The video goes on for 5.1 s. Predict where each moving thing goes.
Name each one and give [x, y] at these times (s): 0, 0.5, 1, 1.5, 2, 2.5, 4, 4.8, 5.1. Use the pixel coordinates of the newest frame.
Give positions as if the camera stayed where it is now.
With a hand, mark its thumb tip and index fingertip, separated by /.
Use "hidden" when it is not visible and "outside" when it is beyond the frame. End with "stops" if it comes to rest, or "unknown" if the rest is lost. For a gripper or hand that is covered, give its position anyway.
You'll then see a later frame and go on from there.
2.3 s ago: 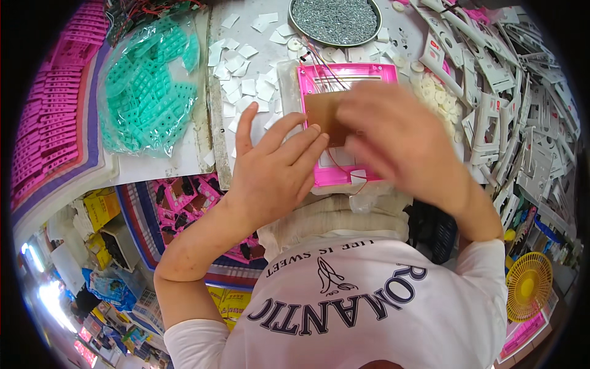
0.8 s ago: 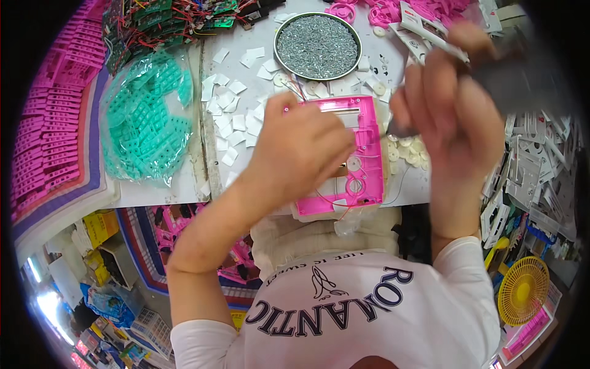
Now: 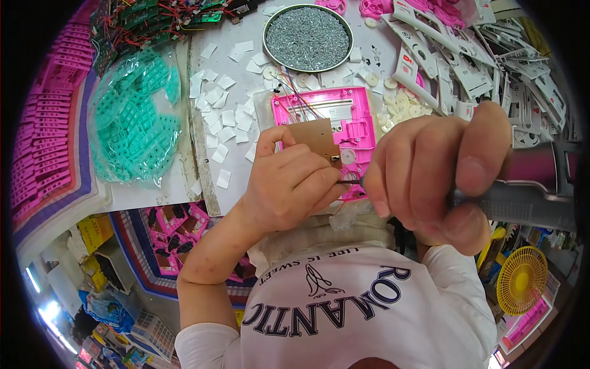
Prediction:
gray electric screwdriver: [512, 189] [488, 99] [461, 103] [460, 94] [487, 134] [458, 157] [450, 121] [450, 14] [455, 14]
left hand: [338, 186]/[333, 179] [304, 38]/[292, 38] [295, 21]/[284, 21] [316, 164]/[315, 158] [325, 152]/[323, 146] [295, 37]/[288, 35] [299, 168]/[285, 161] [286, 216]/[282, 209] [270, 223]/[276, 217]
right hand: [461, 243]/[476, 165] [415, 102]/[413, 41] [338, 117]/[345, 80] [344, 127]/[344, 81] [421, 159]/[401, 81] [339, 187]/[344, 133] [298, 163]/[305, 106] [372, 111]/[419, 25] [336, 227]/[324, 208]

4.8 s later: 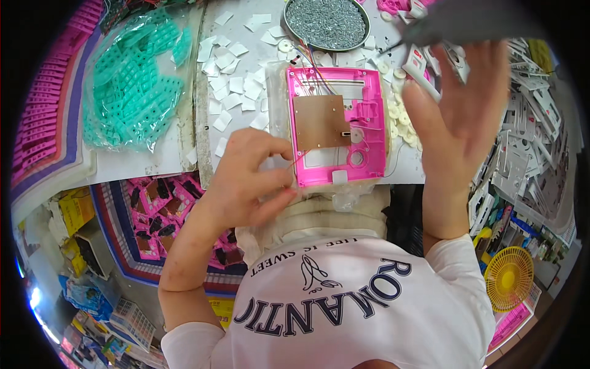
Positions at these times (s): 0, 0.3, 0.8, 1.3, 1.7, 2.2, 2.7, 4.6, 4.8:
gray electric screwdriver: [470, 20] [461, 22] [447, 25] [432, 29] stops
left hand: [288, 192]/[286, 183] [269, 199]/[277, 192] [245, 187]/[272, 166] [305, 162]/[306, 154] [310, 153]/[312, 146] [317, 153]/[317, 145] [311, 155]/[314, 144] [308, 153]/[314, 147] [307, 151]/[314, 140]
right hand: [404, 83]/[454, 21] [342, 205]/[331, 185] [378, 189]/[367, 181] [326, 154]/[329, 146] [329, 153]/[330, 145] [333, 148]/[331, 141] [331, 152]/[331, 143] [327, 173]/[319, 160] [330, 173]/[319, 163]

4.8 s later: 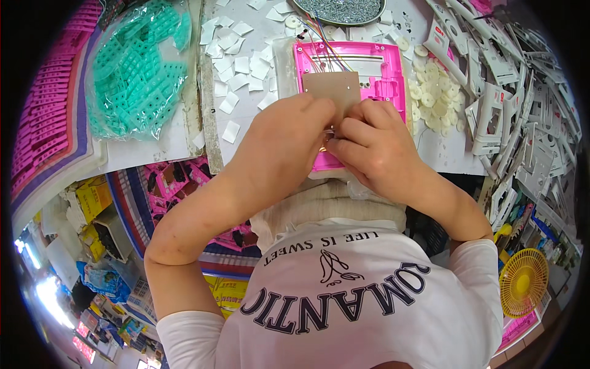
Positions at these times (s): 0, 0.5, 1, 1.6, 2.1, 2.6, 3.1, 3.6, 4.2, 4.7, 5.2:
left hand: [320, 132]/[326, 120] [286, 154]/[280, 151] [313, 94]/[317, 92] [341, 143]/[346, 130] [326, 173]/[333, 166] [323, 172]/[331, 166] [355, 191]/[371, 165] [357, 185]/[378, 157] [352, 148]/[359, 125] [329, 53]/[332, 42] [326, 73]/[326, 67]
right hand: [345, 157]/[333, 145] [351, 162]/[324, 133] [349, 174]/[326, 137] [374, 140]/[373, 119] [395, 152]/[397, 146] [393, 162]/[394, 153] [387, 166]/[388, 156] [406, 179]/[392, 157] [348, 73]/[355, 66] [370, 46]/[345, 29] [356, 48]/[350, 39]

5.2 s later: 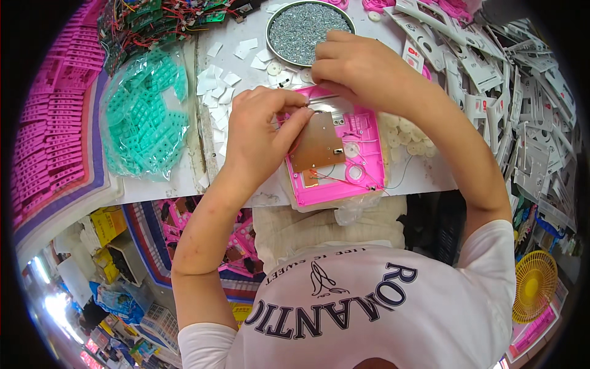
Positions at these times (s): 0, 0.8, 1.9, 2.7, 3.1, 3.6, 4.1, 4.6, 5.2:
left hand: [305, 116]/[304, 110] [332, 117]/[330, 112] [327, 116]/[327, 108] [331, 90]/[326, 85] [314, 98]/[301, 94] [319, 114]/[322, 108] [317, 117]/[314, 113] [329, 120]/[325, 113] [330, 110]/[326, 101]
right hand: [331, 87]/[325, 79] [356, 147]/[355, 140] [363, 144]/[362, 136] [360, 134]/[362, 124] [355, 142]/[357, 133] [351, 144]/[357, 136] [351, 145]/[358, 137] [350, 147]/[355, 139] [346, 119]/[347, 111]

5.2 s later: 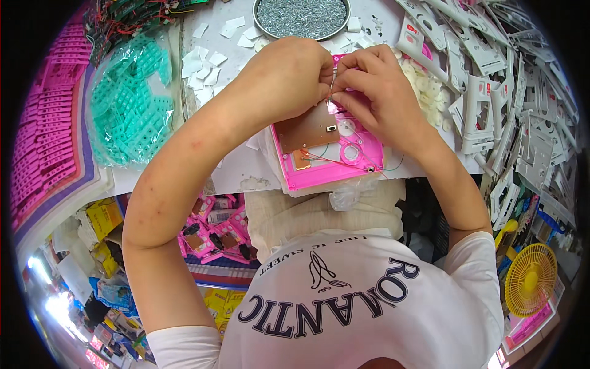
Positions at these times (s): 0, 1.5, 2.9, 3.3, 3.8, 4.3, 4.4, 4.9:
left hand: [322, 87]/[318, 79] [299, 82]/[296, 69] [297, 109]/[297, 97] [295, 112]/[300, 105] [290, 104]/[288, 95] [294, 93]/[290, 86] [295, 91]/[291, 85] [283, 94]/[280, 87]
right hand: [339, 97]/[340, 88] [317, 83]/[318, 70] [330, 116]/[325, 89] [340, 106]/[313, 80] outside outside outside [339, 82]/[346, 58]

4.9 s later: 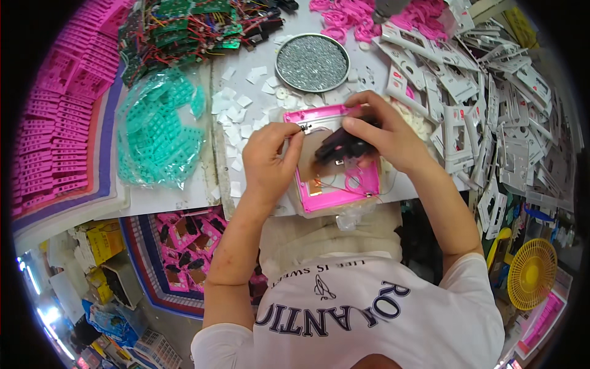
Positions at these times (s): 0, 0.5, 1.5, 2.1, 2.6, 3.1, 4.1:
black plastic battery box: [347, 143] [328, 154] [326, 162] [329, 161] [325, 163] [329, 161] [329, 158]
left hand: [298, 134]/[296, 128] [295, 138]/[296, 132] [299, 145]/[299, 141] [304, 161]/[306, 150] [311, 152]/[304, 150] [308, 153]/[299, 150] [316, 62]/[303, 62]
right hand: [344, 123]/[346, 104] [344, 154]/[324, 124] [347, 165]/[329, 135] [348, 172]/[327, 149] [344, 169]/[330, 147] [347, 173]/[325, 149] [427, 4]/outside

